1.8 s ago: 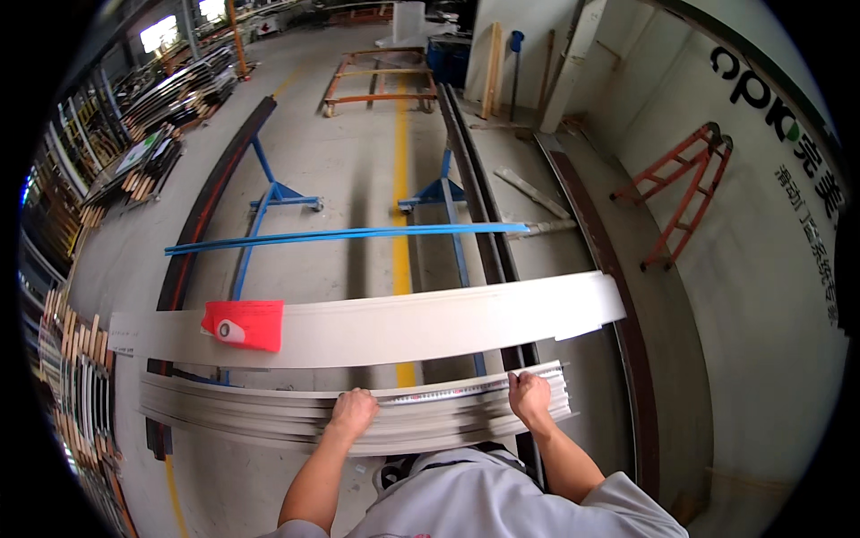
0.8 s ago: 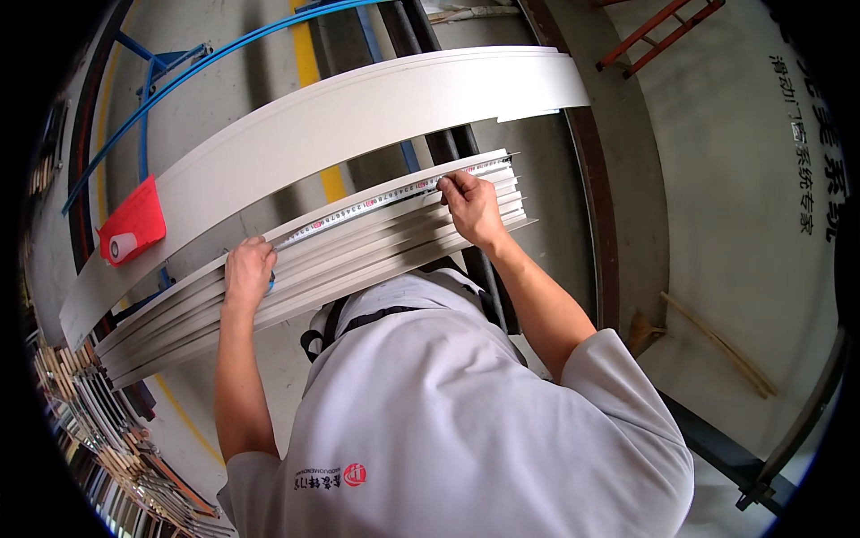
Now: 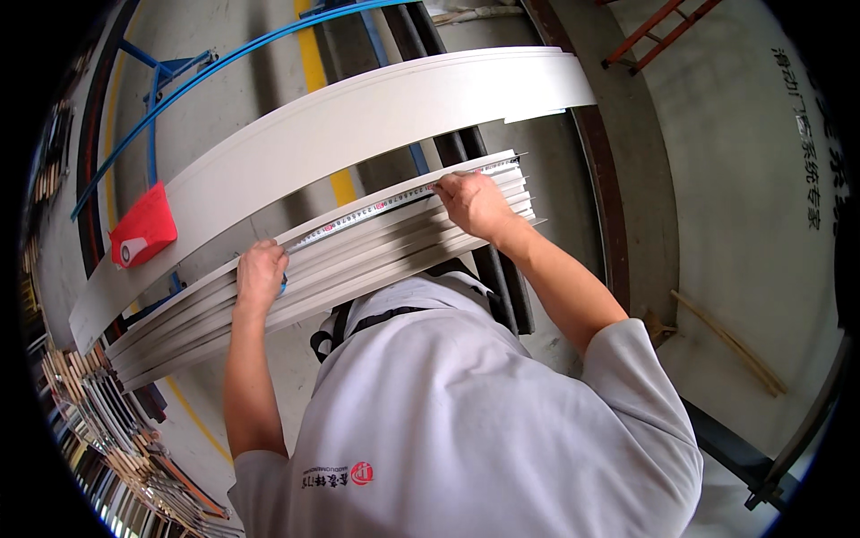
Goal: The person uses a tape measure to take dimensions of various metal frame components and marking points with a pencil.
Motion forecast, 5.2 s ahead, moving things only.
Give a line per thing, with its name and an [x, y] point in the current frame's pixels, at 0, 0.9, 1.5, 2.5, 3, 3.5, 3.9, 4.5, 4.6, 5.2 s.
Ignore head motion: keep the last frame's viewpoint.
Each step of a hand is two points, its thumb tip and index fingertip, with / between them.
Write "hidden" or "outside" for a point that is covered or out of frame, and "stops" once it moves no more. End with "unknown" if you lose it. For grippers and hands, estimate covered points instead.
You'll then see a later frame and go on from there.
blue tape measure: [282, 282] [301, 276] [333, 372] [176, 374] [177, 334] [163, 368] [171, 353] stops
thin metal marking scriber: [429, 195] [428, 193] [428, 190] [172, 347] [167, 317] [175, 331] [170, 321] [179, 319] [186, 313] [194, 309]
left hand: [283, 256]/[278, 257] [300, 249]/[298, 249] [341, 342]/[347, 340] [159, 398]/[155, 389] [126, 403]/[128, 398] [131, 376]/[131, 367] [130, 372]/[133, 370] stops
right hand: [439, 188]/[448, 195] [448, 189]/[452, 190] [446, 225]/[433, 225] [186, 370]/[188, 360] [176, 340]/[180, 334] [187, 356]/[185, 350] [181, 345]/[184, 341] [199, 357]/[189, 331] [205, 353]/[198, 327] [211, 348]/[212, 333]

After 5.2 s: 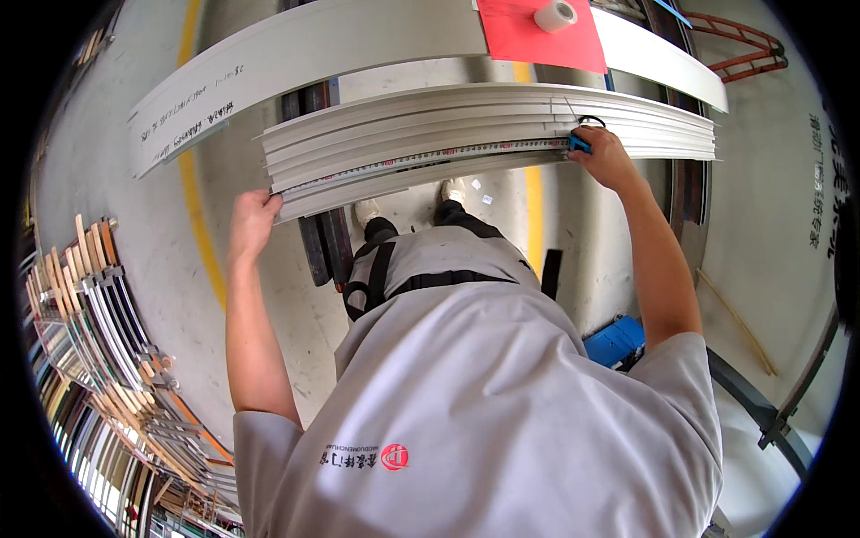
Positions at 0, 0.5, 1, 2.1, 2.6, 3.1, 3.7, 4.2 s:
thin metal marking scriber: [572, 112] [458, 181] [441, 166] [399, 173] [387, 181] [386, 176] [386, 177] [393, 175]
right hand: [573, 157]/[578, 143] [469, 190]/[465, 178] [461, 183]/[455, 169] [408, 186]/[403, 176] [392, 194]/[396, 186] [390, 189]/[396, 182] [389, 196]/[388, 179] [395, 191]/[397, 180]

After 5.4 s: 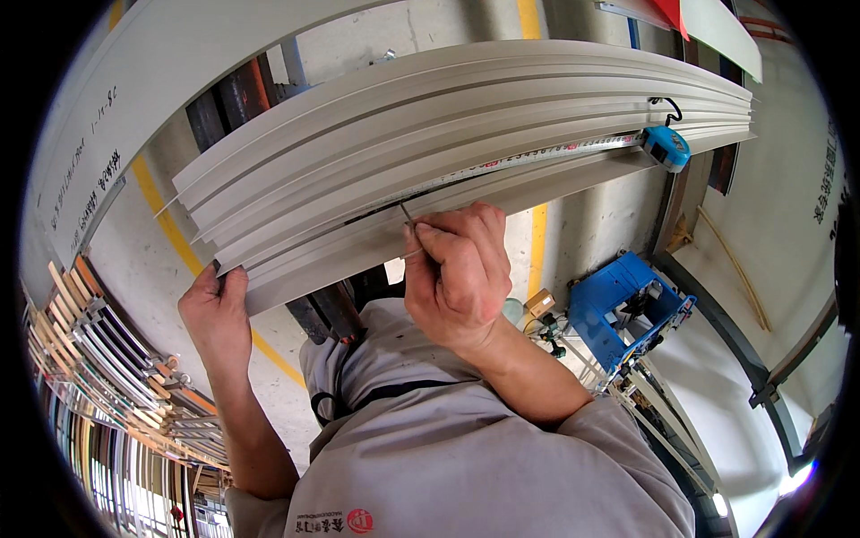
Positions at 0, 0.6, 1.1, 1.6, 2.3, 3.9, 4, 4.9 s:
right hand: [416, 233]/[424, 232] [416, 228]/[425, 235] [414, 228]/[425, 235] [414, 232]/[421, 231] [420, 244]/[419, 232] [418, 235]/[414, 228] [418, 235]/[414, 228] [411, 258]/[416, 252]

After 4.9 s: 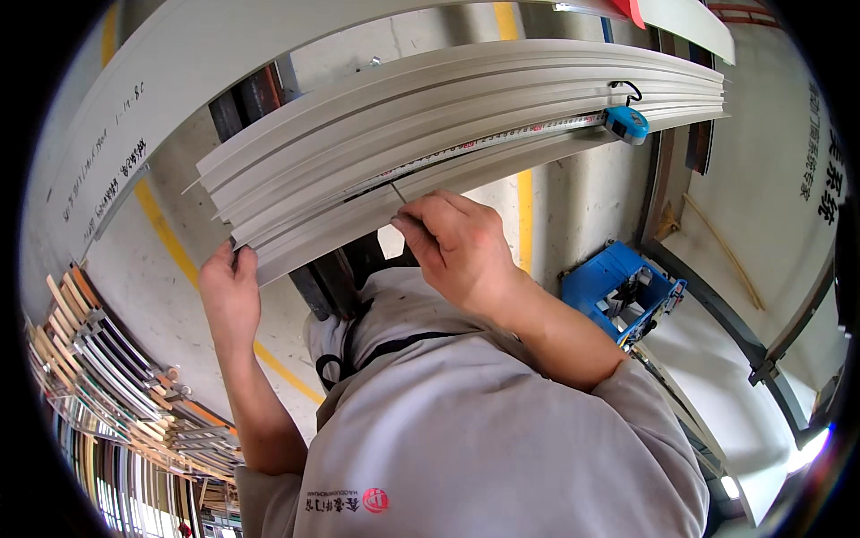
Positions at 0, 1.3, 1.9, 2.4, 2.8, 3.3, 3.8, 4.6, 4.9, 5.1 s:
blue tape measure: [626, 124] [626, 124] [625, 123] [626, 124] [626, 123] [627, 122] [631, 125] [637, 131] stops
left hand: [243, 247]/[245, 253] [361, 240]/[344, 199] [375, 237]/[361, 191] [367, 241]/[361, 192] [367, 239]/[363, 191] [373, 234]/[366, 193] [373, 228]/[365, 190] [377, 192]/[372, 171] [380, 193]/[373, 176] [375, 185]/[369, 168]
right hand: [404, 224]/[408, 217] [424, 194]/[409, 212] [417, 203]/[407, 214] [408, 204]/[403, 212] [405, 193]/[401, 206] [440, 198]/[413, 194] [411, 222]/[398, 202] [419, 143]/[410, 156] [432, 176]/[438, 158] [433, 170]/[451, 167]

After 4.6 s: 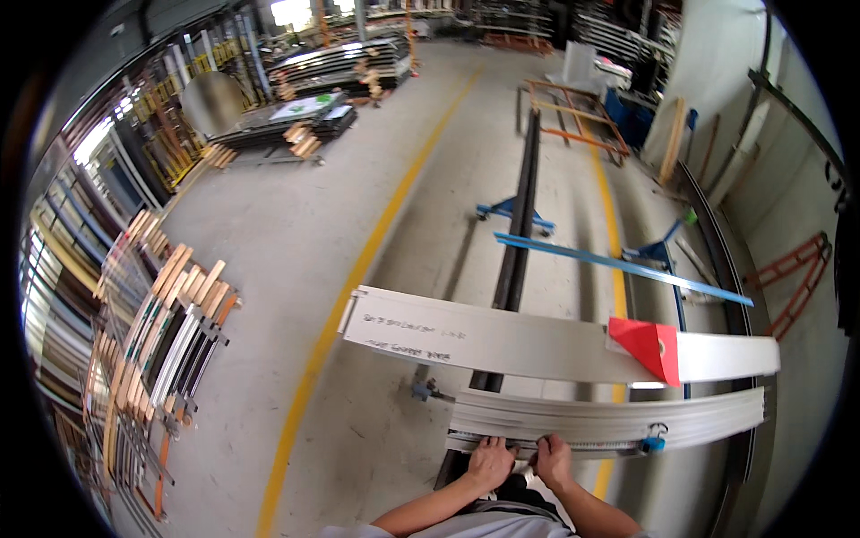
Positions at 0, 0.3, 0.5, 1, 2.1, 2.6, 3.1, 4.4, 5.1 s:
right hand: [544, 439]/[537, 445] [544, 453]/[550, 446] [545, 453]/[553, 455] [529, 450]/[535, 446] [538, 456]/[539, 453] [534, 452]/[535, 449] [533, 451]/[533, 449] [522, 448]/[512, 443] [524, 454]/[525, 446]

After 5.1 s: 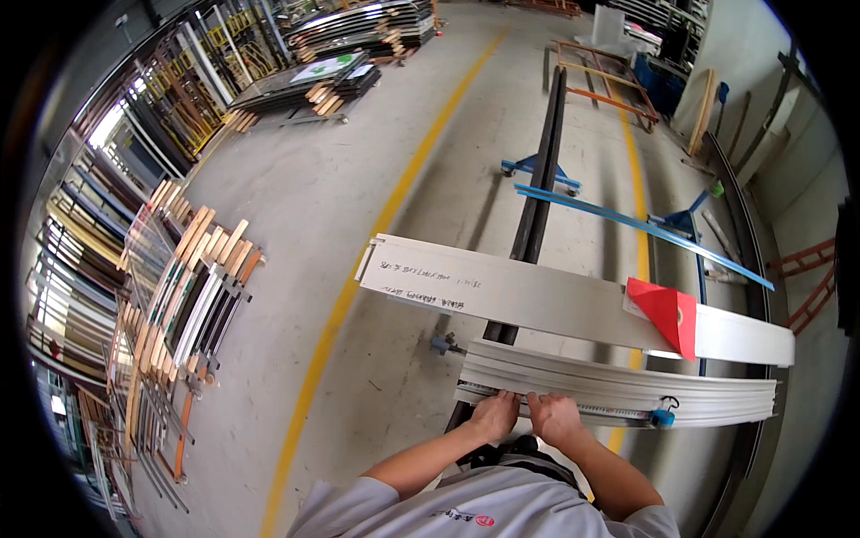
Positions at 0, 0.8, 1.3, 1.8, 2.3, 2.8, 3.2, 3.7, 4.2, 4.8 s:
blue tape measure: [662, 418] [664, 417] [661, 416] [624, 431] [621, 430] [662, 421] [665, 415] stops
left hand: [512, 410]/[512, 402] [518, 406]/[517, 401] [519, 409]/[518, 401] [524, 407]/[523, 403] [525, 409]/[522, 406] [513, 413]/[511, 408] [507, 416]/[513, 399] [435, 378]/[432, 369] [451, 386]/[454, 376] [451, 382]/[443, 384]
right hand: [534, 410]/[536, 401] [530, 409]/[538, 408] [535, 398]/[534, 393] [550, 401]/[550, 390] [552, 406]/[561, 403] [537, 399]/[541, 402] [551, 389]/[543, 392] [652, 421]/[679, 411] stops

